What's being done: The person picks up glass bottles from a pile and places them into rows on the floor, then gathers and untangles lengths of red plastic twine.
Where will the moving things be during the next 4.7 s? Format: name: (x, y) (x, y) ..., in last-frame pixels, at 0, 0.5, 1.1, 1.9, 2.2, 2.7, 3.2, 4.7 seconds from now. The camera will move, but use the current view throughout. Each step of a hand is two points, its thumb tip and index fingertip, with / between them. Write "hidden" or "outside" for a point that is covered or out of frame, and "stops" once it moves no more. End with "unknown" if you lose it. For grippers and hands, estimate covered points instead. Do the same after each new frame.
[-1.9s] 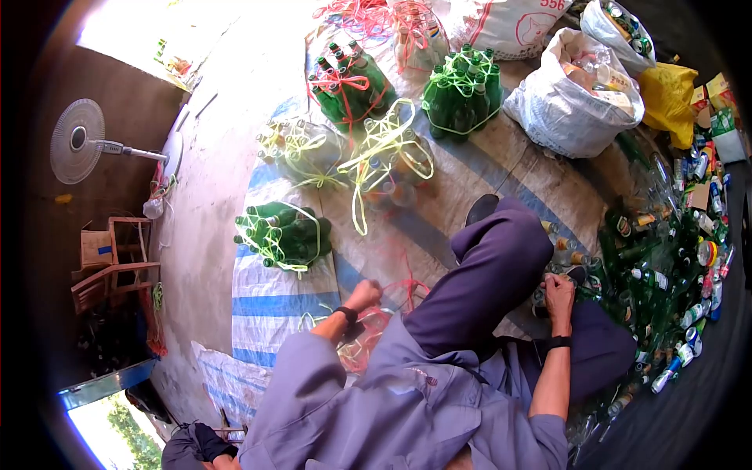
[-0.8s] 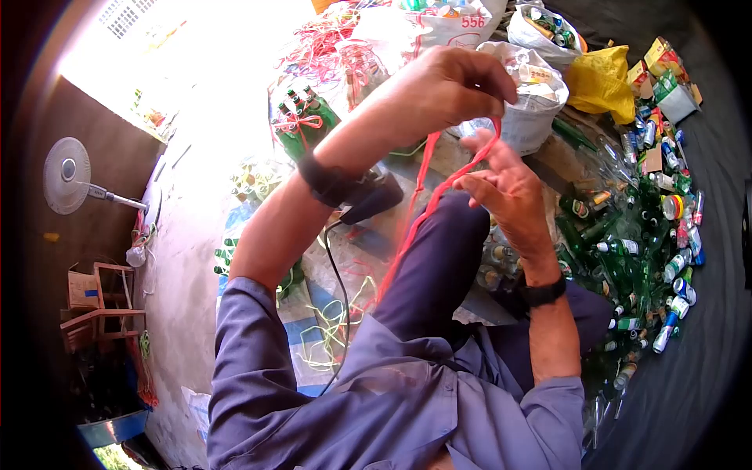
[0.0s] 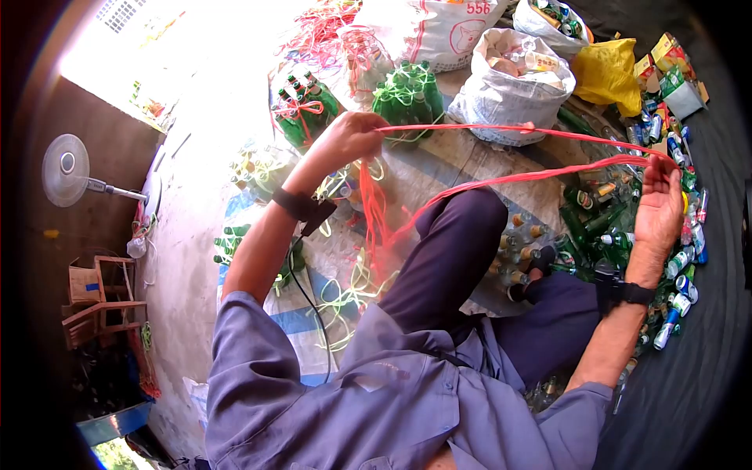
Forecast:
red plastic twine: (505, 128) (487, 148) (488, 155) (451, 82) (476, 50) (499, 110) (530, 104) (599, 156)
left hand: (381, 134)/(387, 135) (361, 159)/(361, 157) (363, 158)/(364, 158) (377, 45)/(387, 63) outside/(450, 4) (562, 54)/(558, 63) (454, 127)/(454, 113) (385, 252)/(386, 249)
right hand: (677, 169)/(666, 155) (683, 177)/(675, 165) (691, 187)/(685, 177) (672, 167)/(663, 158) (621, 136)/(609, 131) (491, 105)/(489, 94) (570, 92)/(559, 92) (677, 148)/(672, 142)

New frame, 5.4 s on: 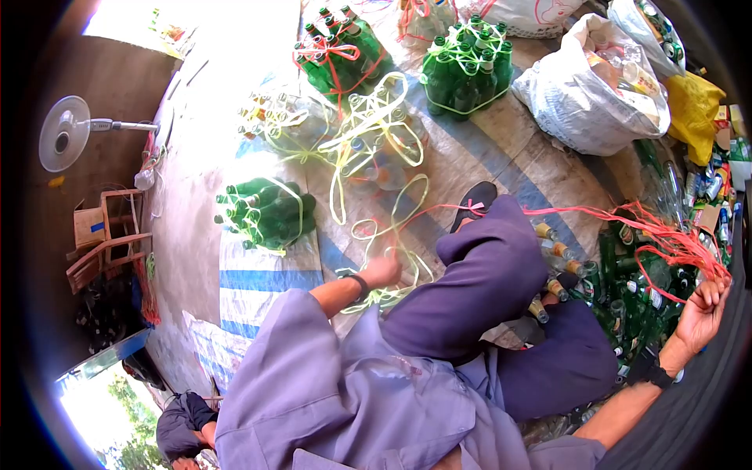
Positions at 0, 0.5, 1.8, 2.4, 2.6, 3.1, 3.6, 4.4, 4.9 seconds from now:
red plastic twine: (670, 241) (712, 258) (704, 260) (691, 303) (686, 323) (663, 329) (669, 330) (659, 370) (650, 362)
left hand: (395, 269)/(393, 266) (467, 220)/(465, 219) (618, 278)/(626, 257) (610, 188)/(597, 180) (567, 152)/(557, 151) (479, 173)/(471, 179) (534, 40)/(527, 60) outside unknown

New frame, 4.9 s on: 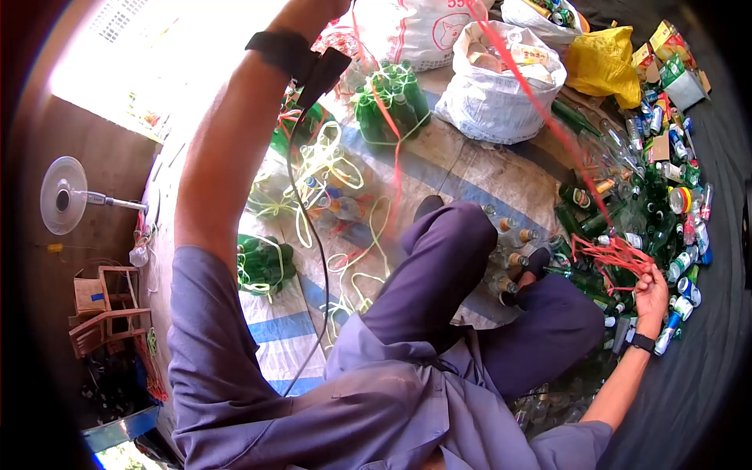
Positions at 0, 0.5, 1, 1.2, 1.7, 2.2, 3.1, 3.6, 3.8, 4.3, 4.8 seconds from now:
red plastic twine: (613, 254) (585, 235) (618, 164) (596, 172) (552, 130) (538, 136) (587, 191) (568, 177) (566, 173) (566, 174) (566, 167)
left hand: outside (414, 16)/(421, 17) (552, 114)/(573, 94) (591, 196)/(601, 178) (404, 41)/(412, 43) (310, 46)/(319, 34) (544, 173)/(541, 166) (556, 183)/(553, 190) (549, 174)/(548, 183) (551, 170)/(552, 177) (554, 163)/(554, 174)
right hand: (657, 262)/(654, 262) (661, 252)/(655, 249) (678, 174)/(661, 158) (642, 161)/(622, 149) (647, 210)/(641, 207) (656, 230)/(650, 224) (622, 179)/(607, 168) (599, 164)/(585, 160) (594, 165)/(581, 161) (594, 169)/(588, 167) (597, 167)/(590, 163)

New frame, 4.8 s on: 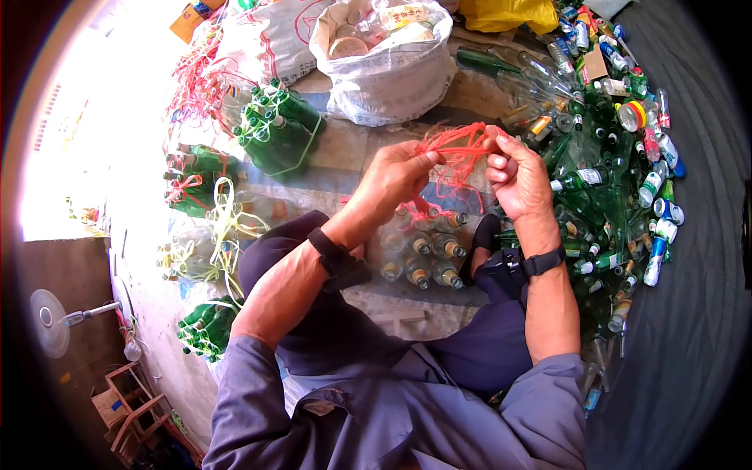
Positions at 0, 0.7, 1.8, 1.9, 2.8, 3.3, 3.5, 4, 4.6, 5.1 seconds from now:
red plastic twine: (458, 150) (456, 121) (443, 115) (443, 114) (445, 112) (445, 116) (449, 115) (443, 119) (434, 162) (433, 179)
left hand: (437, 153)/(444, 165) (391, 108)/(397, 121) (332, 83)/(348, 91) (322, 81)/(340, 87) (337, 85)/(346, 85) (369, 103)/(379, 87) (384, 110)/(391, 94) (384, 112)/(390, 105) (413, 134)/(417, 134) (434, 149)/(436, 150)
right hand: (503, 134)/(493, 130) (542, 132)/(537, 132) (576, 140)/(561, 135) (581, 141)/(564, 133) (571, 140)/(560, 130) (572, 143)/(568, 137) (568, 142)/(565, 137) (548, 144)/(541, 148) (504, 145)/(508, 128) (444, 163)/(441, 156)

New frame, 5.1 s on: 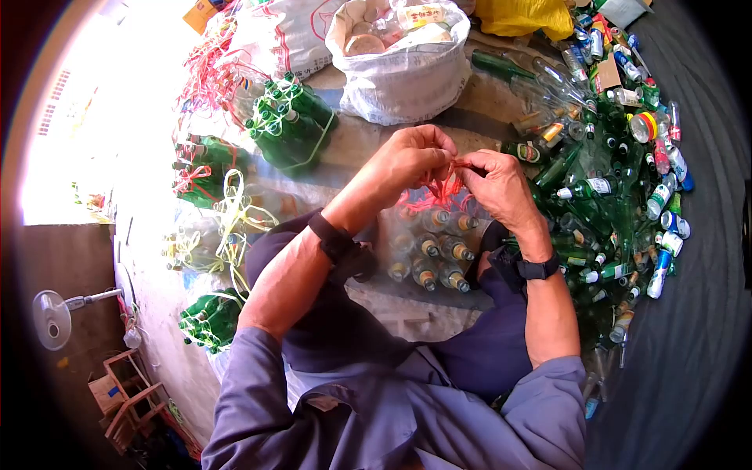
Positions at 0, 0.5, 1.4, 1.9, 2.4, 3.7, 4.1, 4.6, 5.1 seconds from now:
red plastic twine: (449, 182) (456, 172) (451, 167) (452, 163) (447, 168) (442, 178) stops
left hand: (451, 152)/(454, 153) (445, 166)/(444, 161) (426, 138)/(422, 129) (450, 151)/(454, 150) (444, 148)/(445, 156) (442, 154)/(446, 155) (442, 161)/(448, 165) (440, 156)/(444, 161) (442, 157)/(435, 156)
right hand: (460, 166)/(457, 159) (463, 162)/(459, 160) (465, 154)/(459, 160) (461, 151)/(453, 154) (457, 151)/(455, 159) (452, 158)/(448, 166) (455, 167)/(455, 171) (451, 164)/(448, 167) (457, 158)/(455, 168)

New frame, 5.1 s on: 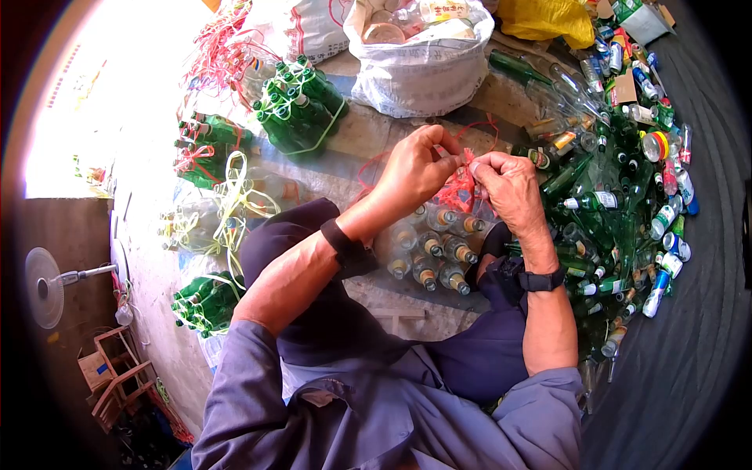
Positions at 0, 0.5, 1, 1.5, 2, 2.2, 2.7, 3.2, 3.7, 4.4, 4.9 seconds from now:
red plastic twine: (461, 182) (463, 181) (459, 187) (460, 187) (462, 186) (462, 187) (462, 186) (459, 191) (460, 193) (461, 198) (459, 191)
left hand: (459, 159)/(452, 157) (460, 165)/(457, 161) (458, 171)/(452, 166) (461, 174)/(457, 166) (459, 177)/(461, 168) (457, 178)/(460, 172) (460, 175)/(457, 171) (458, 172)/(460, 173) (459, 171)/(462, 172) (470, 182)/(465, 172) (458, 162)/(460, 159)
right hand: (474, 161)/(471, 171) (472, 163)/(468, 171) (466, 167)/(462, 173) (467, 165)/(464, 173) (469, 176)/(464, 178) (469, 178)/(464, 178) (469, 175)/(471, 183) (472, 177)/(469, 181) (475, 171)/(468, 181) (473, 167)/(472, 184) (480, 161)/(474, 172)

